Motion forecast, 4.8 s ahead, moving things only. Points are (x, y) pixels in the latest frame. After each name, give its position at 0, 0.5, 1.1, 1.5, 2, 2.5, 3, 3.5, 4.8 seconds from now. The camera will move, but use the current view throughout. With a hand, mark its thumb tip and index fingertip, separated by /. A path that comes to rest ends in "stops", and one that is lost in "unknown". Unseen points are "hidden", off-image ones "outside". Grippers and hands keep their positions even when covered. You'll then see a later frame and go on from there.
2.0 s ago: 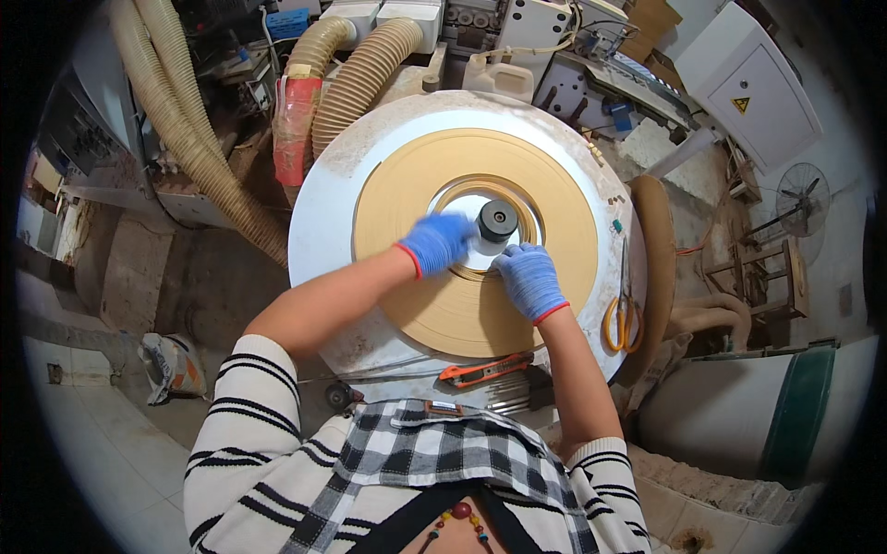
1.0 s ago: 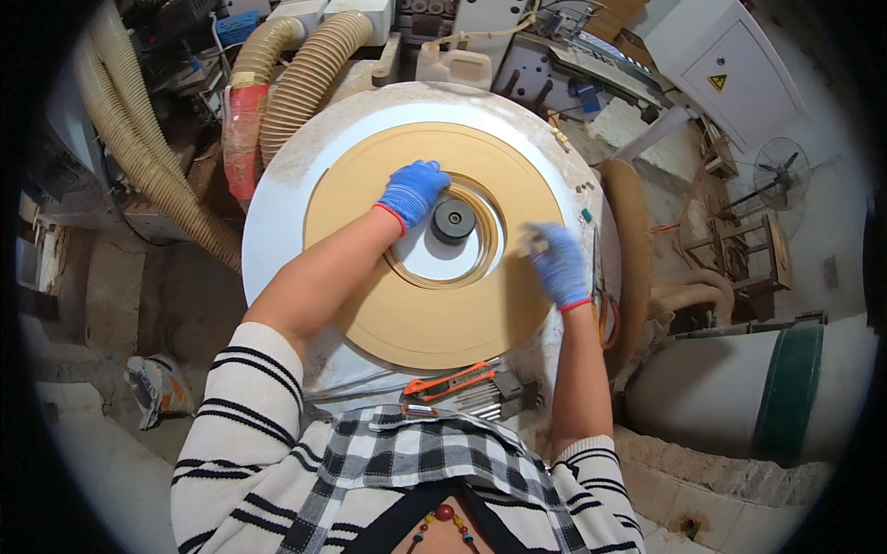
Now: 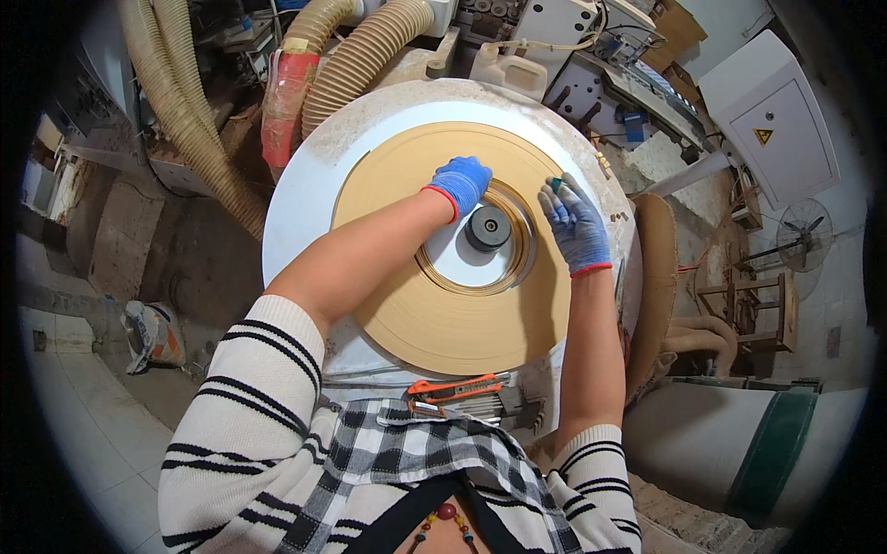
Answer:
tan edge banding roll: (460, 247) (464, 247) (464, 249) (464, 247) (458, 247) (432, 248) (334, 209) (296, 108) hidden
small green binder clip: (556, 184) (492, 193) (491, 190) (492, 189) (489, 195) (489, 195) (489, 195) hidden hidden
left hand: (475, 188)/(476, 185) (477, 191)/(482, 189) (479, 188)/(483, 181) (435, 151)/(453, 127) (197, 301)/(199, 285) (196, 352)/(197, 341) (157, 272)/(162, 265) (153, 184)/(158, 181) (246, 61)/(254, 55)
right hand: (567, 189)/(563, 176) (502, 194)/(507, 185) (491, 193)/(498, 188) (490, 196)/(497, 181) (344, 233)/(352, 215) (328, 252)/(333, 238) (258, 232)/(264, 229) (256, 93)/(259, 91) (287, 24)/(288, 22)

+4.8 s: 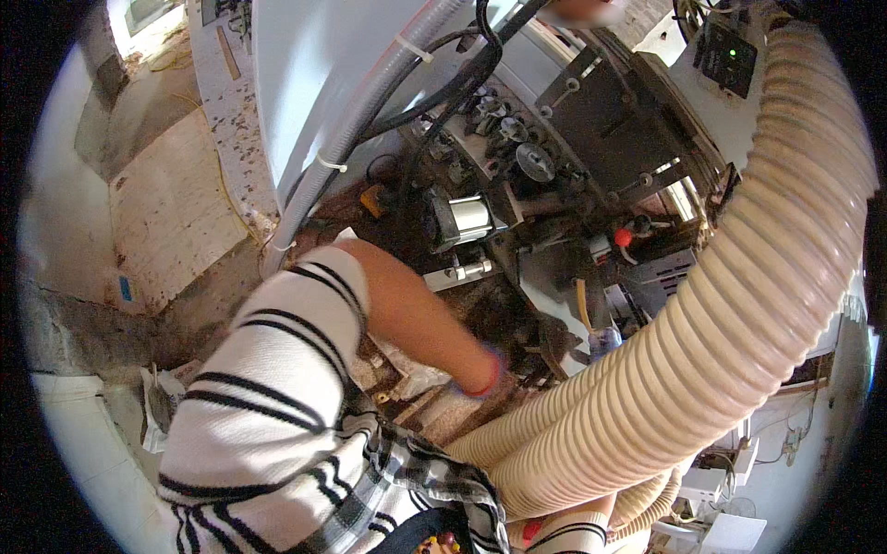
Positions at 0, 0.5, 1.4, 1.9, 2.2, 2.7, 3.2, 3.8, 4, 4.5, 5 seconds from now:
left hand: (538, 352)/(546, 343) (519, 331)/(513, 326) (493, 290)/(513, 276) (587, 301)/(581, 299) (597, 280)/(592, 278) (485, 320)/(510, 302) (419, 301)/(438, 283) (383, 294)/(401, 277) (365, 295)/(381, 280) (342, 374)/(358, 368) (376, 498)/(382, 492)
right hand: (603, 339)/(607, 341) (634, 383)/(635, 386) (530, 318)/(537, 307) (593, 333)/(592, 341) (587, 326)/(584, 338) (579, 317)/(586, 319) (584, 322)/(588, 324) (581, 311)/(584, 309) (584, 312)/(587, 308) (413, 388)/(412, 391) outside

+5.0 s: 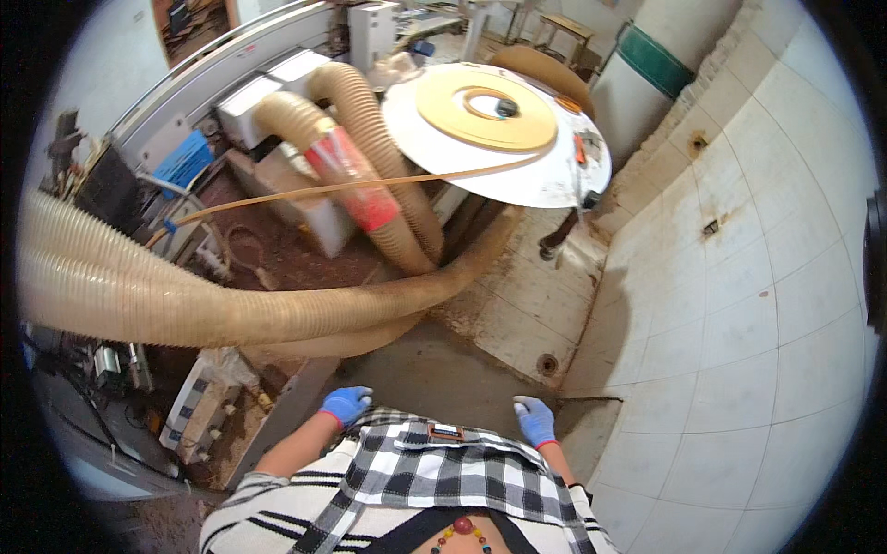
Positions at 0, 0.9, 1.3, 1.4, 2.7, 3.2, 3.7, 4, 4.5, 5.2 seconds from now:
thin metal rods: (577, 183) (568, 178) (555, 184) (558, 182) (607, 85) hidden hidden hidden hidden hidden
left hand: (369, 400)/(370, 392) (560, 193)/(553, 179) (543, 189)/(539, 186) (545, 186)/(540, 182) (599, 113)/(593, 107) (558, 75)/(552, 75) (509, 50)/(502, 52) (485, 25)/(480, 24) (435, 16)/(429, 14) (433, 24)/(431, 24)
right hand: (516, 405)/(516, 399) (629, 271)/(625, 270) (633, 232)/(630, 234) (621, 230)/(618, 233) (608, 141)/(605, 143) (591, 119)/(590, 121) (555, 112)/(555, 116) (529, 65)/(528, 67) (478, 43)/(477, 47) (401, 29)/(399, 32)

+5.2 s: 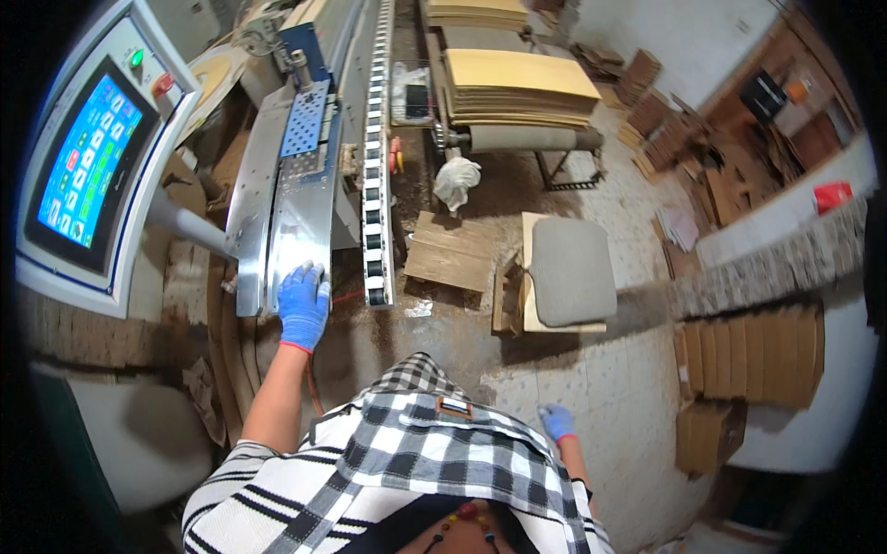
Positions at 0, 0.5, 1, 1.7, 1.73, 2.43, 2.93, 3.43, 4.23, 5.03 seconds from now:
light wood panel: (520, 72) (520, 72) (520, 72) (520, 72) (520, 72) (515, 83) (517, 89) (471, 119) (462, 122) (516, 25)
left hand: (323, 285)/(318, 267) (399, 252)/(370, 216) (394, 244)/(362, 225) (361, 228)/(329, 233) (360, 228)/(329, 232) (366, 217)/(337, 226) (370, 214)/(339, 225) (450, 223)/(405, 214) (363, 269)/(329, 284) (368, 220)/(340, 229)
right hand: (538, 412)/(541, 410) (492, 219)/(491, 217) (465, 101)/(453, 89) (478, 120)/(467, 112) (481, 124)/(473, 117) (543, 92)/(530, 107) (556, 100)/(550, 106) (476, 126)/(468, 130) (465, 147)/(447, 153) (462, 100)/(450, 94)

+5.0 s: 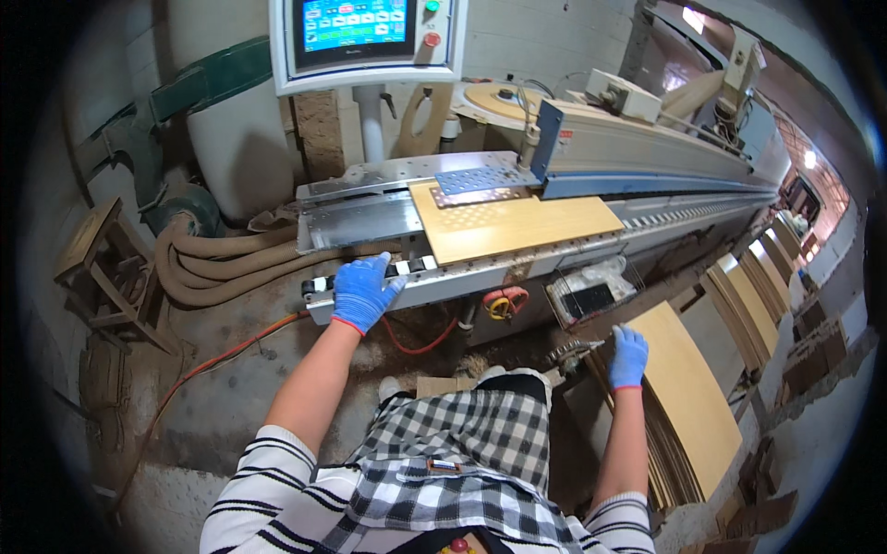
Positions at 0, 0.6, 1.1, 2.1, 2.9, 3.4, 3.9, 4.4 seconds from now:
light wood panel: (686, 388) (680, 395) (659, 399) (381, 265) (403, 234) (415, 235) (421, 236) (465, 234)
left hand: (402, 280)/(385, 254) (405, 281)/(386, 257) (405, 280)/(386, 255) (328, 319)/(311, 292) (299, 293)/(286, 268) (296, 293)/(287, 267) (302, 291)/(291, 264) (376, 277)/(359, 246)
right hand: (615, 347)/(615, 329) (672, 414)/(651, 414) (675, 449)/(664, 445) (475, 286)/(464, 285) (490, 408)/(489, 395) (490, 409)/(490, 395) (489, 409)/(489, 395) (546, 370)/(548, 359)

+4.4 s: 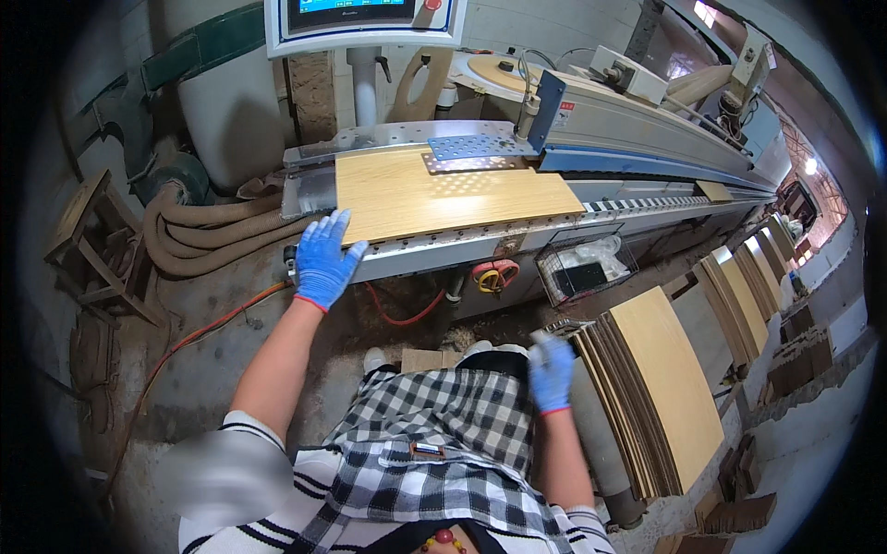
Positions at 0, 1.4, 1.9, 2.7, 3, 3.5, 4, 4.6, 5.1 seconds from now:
light wood panel: (450, 195) (706, 189) stops
light wood panel: (671, 381) (644, 387) (561, 318) (391, 201) (397, 197) (398, 198) (398, 198) (398, 199) (434, 196)
left hand: (359, 246)/(343, 213) (368, 247)/(358, 223) (412, 337)/(403, 275) (309, 260)/(289, 233) (319, 253)/(297, 226) (318, 254)/(297, 227) unknown
right hand: (534, 349)/(536, 337) (649, 430)/(636, 426) (596, 392)/(592, 381) (480, 365)/(487, 340) (509, 378)/(515, 372) (474, 349)/(472, 331) (384, 411)/(377, 403) (480, 374)/(480, 353) (533, 365)/(534, 354)

